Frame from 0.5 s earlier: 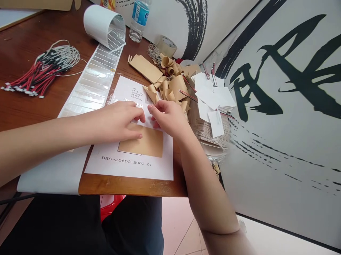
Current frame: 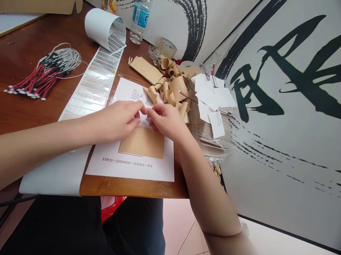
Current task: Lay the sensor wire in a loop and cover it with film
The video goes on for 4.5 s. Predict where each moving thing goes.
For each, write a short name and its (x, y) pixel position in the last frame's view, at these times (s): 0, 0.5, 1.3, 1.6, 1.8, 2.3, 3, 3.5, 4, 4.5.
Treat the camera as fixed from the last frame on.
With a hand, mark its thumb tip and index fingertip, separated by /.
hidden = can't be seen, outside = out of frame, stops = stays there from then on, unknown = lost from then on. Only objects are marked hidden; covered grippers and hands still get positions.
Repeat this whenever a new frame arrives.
brown paper-backed film sheet: (142, 142) (142, 142) (142, 142) (142, 142) (142, 142) (143, 142) (136, 141) (134, 140) (134, 138) (142, 143)
left hand: (138, 118)/(143, 116) (133, 108)/(138, 108) (125, 103)/(134, 103) (129, 104)/(136, 104) (134, 110)/(138, 113) (140, 134)/(151, 121) (132, 127)/(146, 129) (146, 133)/(143, 131) (140, 128)/(148, 120) (134, 129)/(138, 126)
right hand: (146, 110)/(150, 120) (144, 111)/(147, 122) (137, 117)/(144, 126) (139, 114)/(144, 125) (140, 113)/(143, 124) (148, 106)/(149, 117) (156, 93)/(157, 108) (152, 98)/(153, 112) (149, 101)/(154, 113) (152, 103)/(159, 108)

